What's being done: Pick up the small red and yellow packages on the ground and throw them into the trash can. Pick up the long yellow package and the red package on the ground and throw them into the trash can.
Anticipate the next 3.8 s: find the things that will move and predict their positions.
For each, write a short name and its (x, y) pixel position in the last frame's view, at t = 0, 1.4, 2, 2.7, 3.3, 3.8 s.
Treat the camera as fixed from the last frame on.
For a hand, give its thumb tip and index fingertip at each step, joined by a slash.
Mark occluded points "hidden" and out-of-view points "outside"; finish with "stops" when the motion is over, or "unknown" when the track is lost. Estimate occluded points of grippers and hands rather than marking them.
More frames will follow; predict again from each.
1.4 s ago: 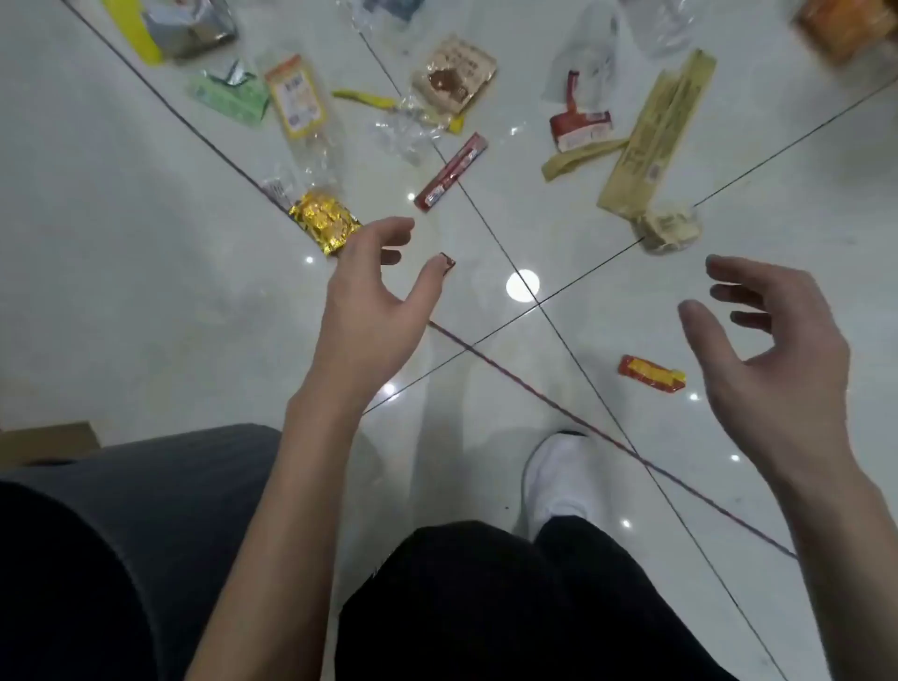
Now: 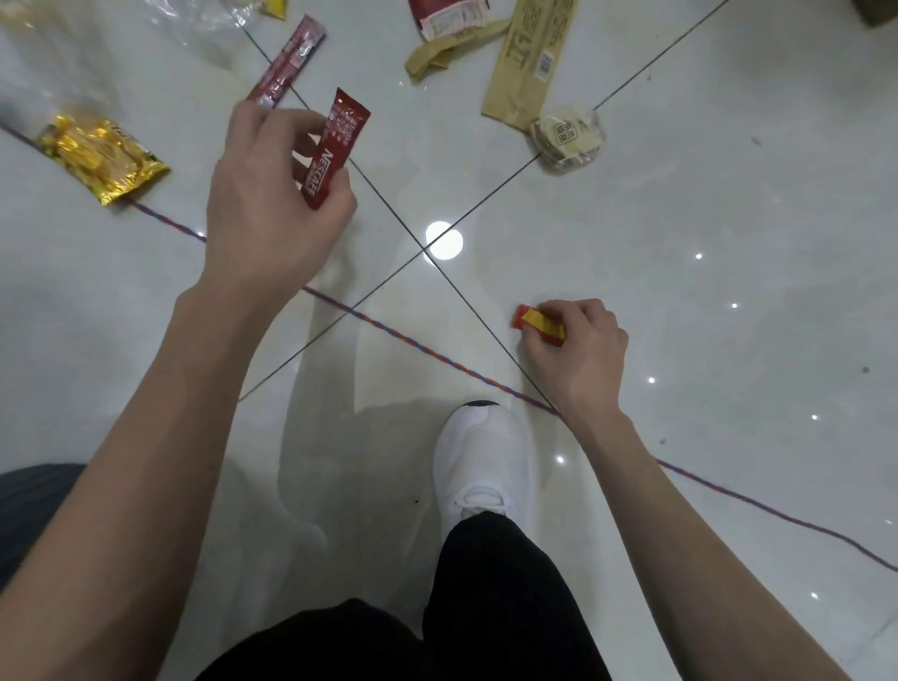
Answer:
long yellow package: (528, 59) (528, 59) (528, 59) (528, 59) (528, 59) (539, 40)

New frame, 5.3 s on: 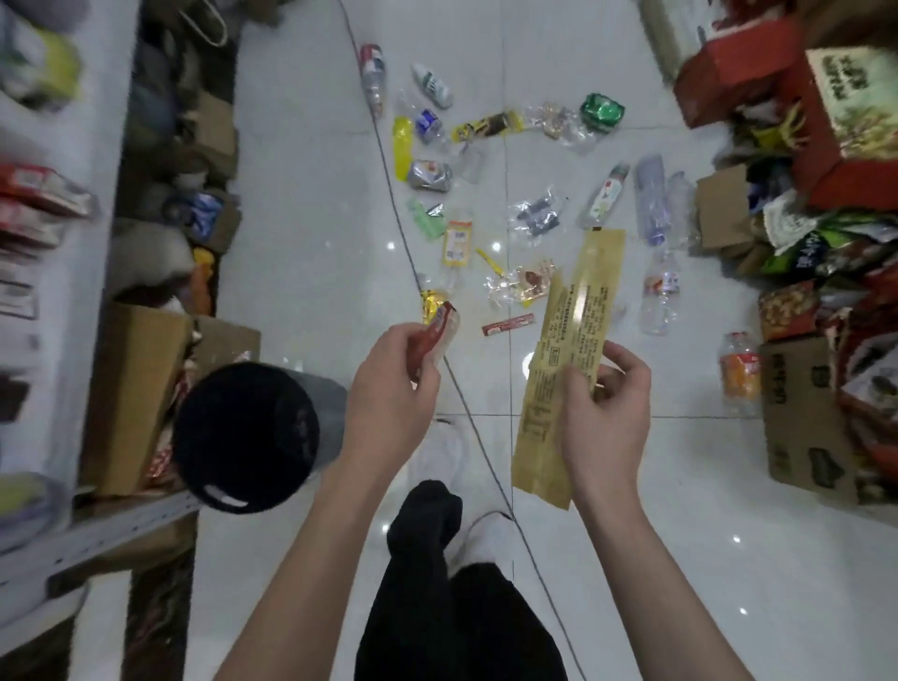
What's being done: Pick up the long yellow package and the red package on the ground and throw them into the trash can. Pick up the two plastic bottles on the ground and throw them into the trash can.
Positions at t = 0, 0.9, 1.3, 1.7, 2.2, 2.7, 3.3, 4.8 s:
torn red and white packet: (434, 336) (221, 425) (146, 456) hidden hidden hidden hidden hidden
long yellow package: (567, 368) (320, 381) (279, 407) stops
clear bottle with red and white label: (661, 289) (661, 289) (661, 289) (661, 289) (661, 289) (661, 289) (661, 289) (798, 241)
bottle with orange label: (741, 374) (741, 374) (741, 374) (741, 374) (741, 374) (741, 374) (741, 374) (882, 384)
left hand: (430, 357)/(429, 335) (115, 455)/(111, 433) (116, 447)/(116, 429) (303, 418)/(303, 396) (684, 450)/(686, 423) (779, 336)/(770, 310) (692, 318)/(684, 292) (878, 323)/outside
right hand: (573, 366)/(600, 344) (211, 420)/(226, 406) (238, 433)/(273, 414) (419, 436)/(454, 424) (809, 545)/(848, 553) (871, 458)/outside (738, 389)/(759, 395) outside

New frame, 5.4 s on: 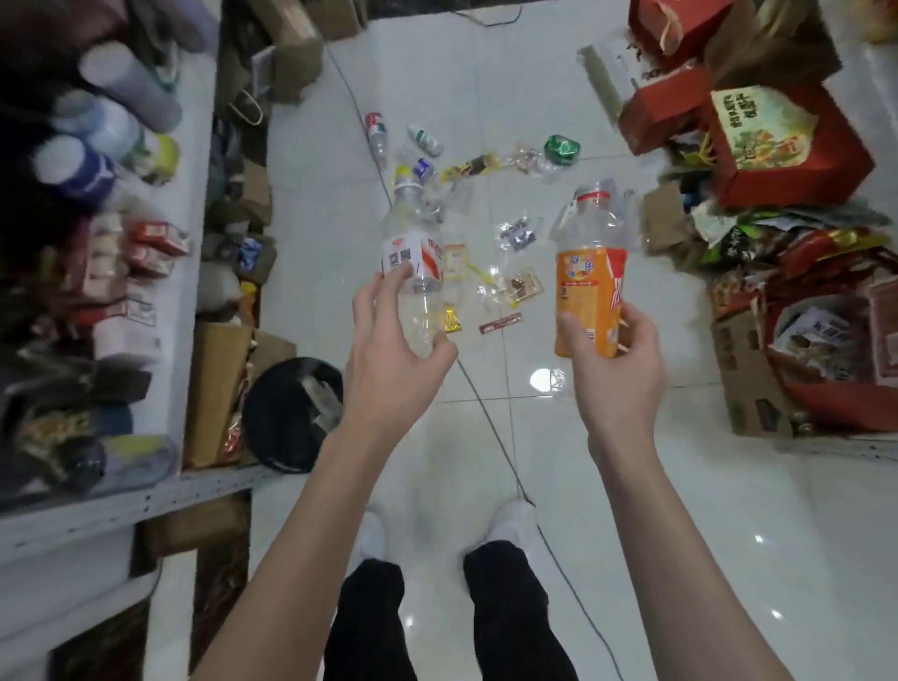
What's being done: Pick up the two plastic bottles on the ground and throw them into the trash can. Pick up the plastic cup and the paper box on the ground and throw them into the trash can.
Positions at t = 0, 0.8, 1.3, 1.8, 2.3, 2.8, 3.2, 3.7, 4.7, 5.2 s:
clear bottle with red and white label: (414, 268) (242, 397) (294, 425) stops
bottle with orange label: (591, 285) (355, 389) (331, 408) stops
small crushed beige paper box: (607, 417) (607, 417) (607, 417) (607, 417) (607, 417) (607, 417) (607, 417) (607, 417) (602, 373) (619, 352)
left hand: (444, 334)/(410, 265) (191, 446)/(163, 403) (179, 430)/(161, 406) (262, 406)/(249, 381) (538, 382)/(527, 349) (619, 351)/(615, 324) (604, 343)/(604, 322) (596, 359)/(598, 342) (586, 320)/(577, 294) (579, 320)/(573, 294)
right hand: (565, 311)/(607, 299) (222, 415)/(261, 400) (237, 415)/(272, 402) (346, 405)/(377, 393) (625, 427)/(657, 426) (673, 426)/(700, 435) (631, 412)/(653, 419) (605, 414)/(626, 418) (598, 374)/(606, 369) (616, 352)/(622, 349)

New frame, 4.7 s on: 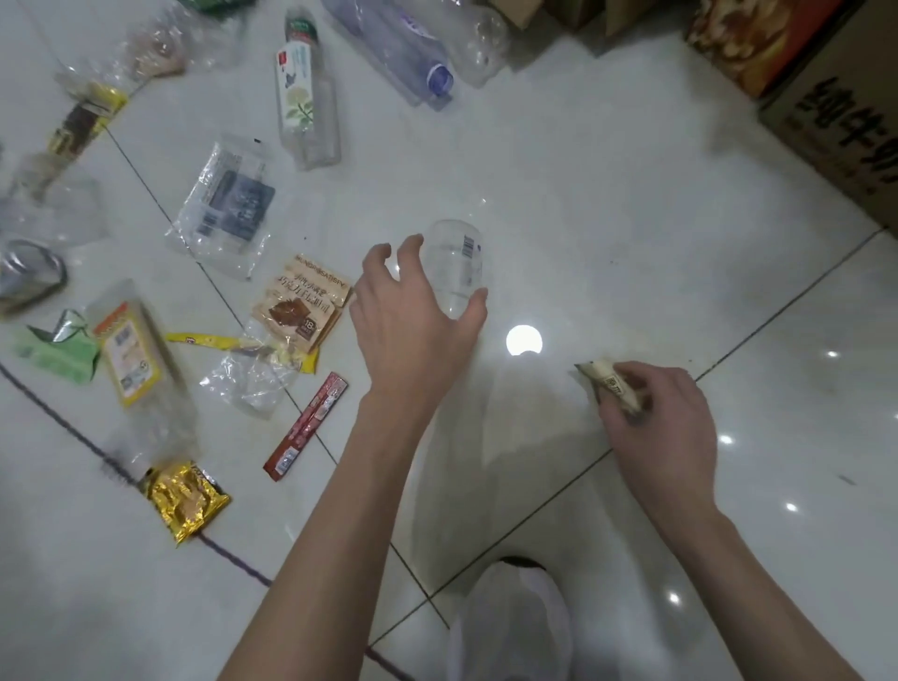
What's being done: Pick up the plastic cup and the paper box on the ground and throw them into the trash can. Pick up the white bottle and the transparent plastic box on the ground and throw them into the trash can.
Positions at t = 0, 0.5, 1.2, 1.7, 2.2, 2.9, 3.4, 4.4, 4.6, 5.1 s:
clear plastic cup: (450, 267) (419, 284) hidden hidden hidden hidden hidden hidden hidden hidden
small crushed beige paper box: (610, 385) (635, 335) hidden hidden hidden hidden hidden hidden hidden hidden
left hand: (482, 292)/(415, 241) (449, 317)/(385, 251) unknown
right hand: (603, 397)/(614, 373) (625, 344)/(641, 324) unknown

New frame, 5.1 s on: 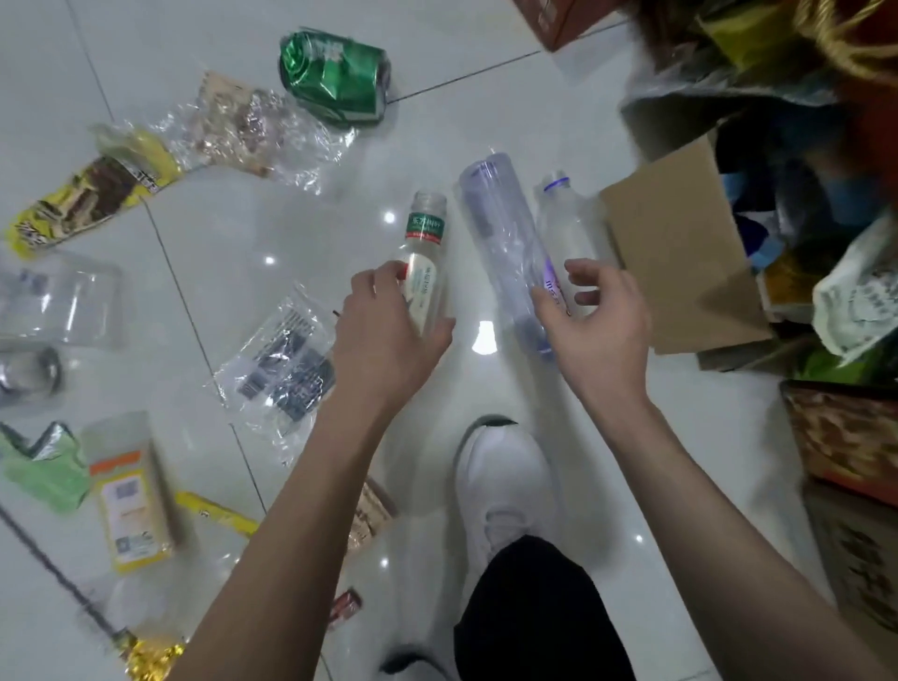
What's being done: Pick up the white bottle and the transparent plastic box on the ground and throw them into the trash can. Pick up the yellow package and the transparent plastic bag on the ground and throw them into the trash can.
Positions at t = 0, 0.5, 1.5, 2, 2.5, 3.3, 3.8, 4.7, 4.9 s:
white bottle with green neck band: (420, 270) (376, 265) hidden hidden hidden hidden hidden hidden hidden
transparent purple-tinted plastic container: (511, 250) (499, 233) hidden hidden hidden hidden hidden hidden hidden
left hand: (448, 320)/(399, 269) (402, 317)/(347, 260) unknown
right hand: (538, 289)/(565, 265) (502, 296)/(536, 253) unknown

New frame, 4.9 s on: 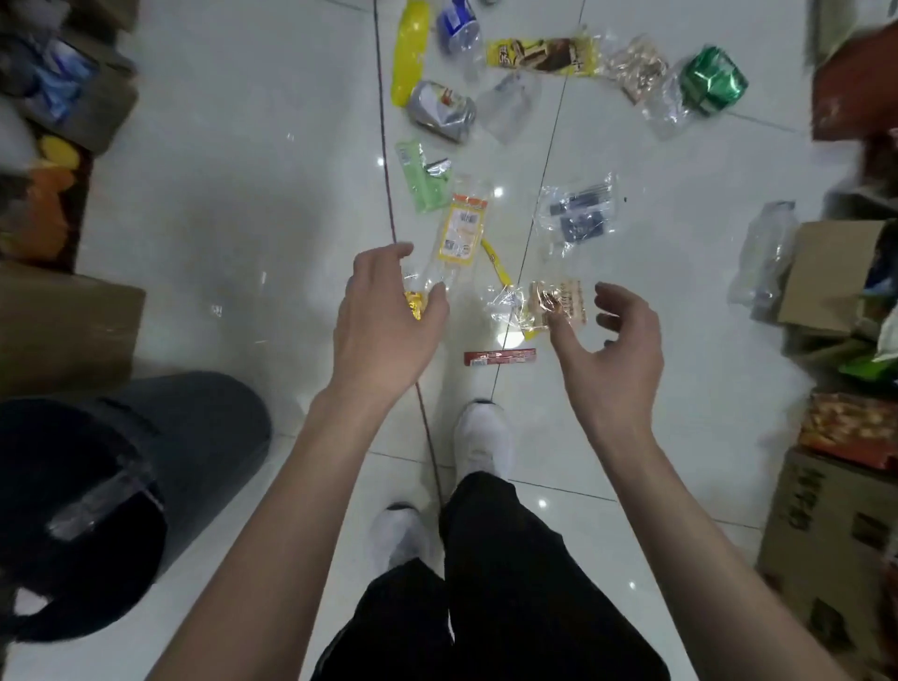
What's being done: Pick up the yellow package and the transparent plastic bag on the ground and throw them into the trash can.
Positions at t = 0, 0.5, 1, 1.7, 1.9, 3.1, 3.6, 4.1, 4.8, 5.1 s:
clear package with yellow label: (460, 229) (460, 229) (460, 229) (462, 218) (459, 218) (99, 210) (126, 495) (142, 461) stops
transparent plastic bag with brown printed part: (542, 305) (542, 305) (542, 305) (530, 305) (527, 307) (123, 268) outside outside outside hidden
left hand: (438, 287)/(407, 247) (467, 291)/(440, 255) (468, 279)/(450, 246) (464, 278)/(445, 244) (461, 279)/(443, 247) outside outside outside outside (24, 590)/outside
right hand: (556, 315)/(596, 287) (530, 322)/(554, 310) (539, 323)/(562, 309) (505, 317)/(540, 296) (514, 313)/(531, 299) (140, 269)/(202, 278) outside outside outside (237, 475)/(260, 431)

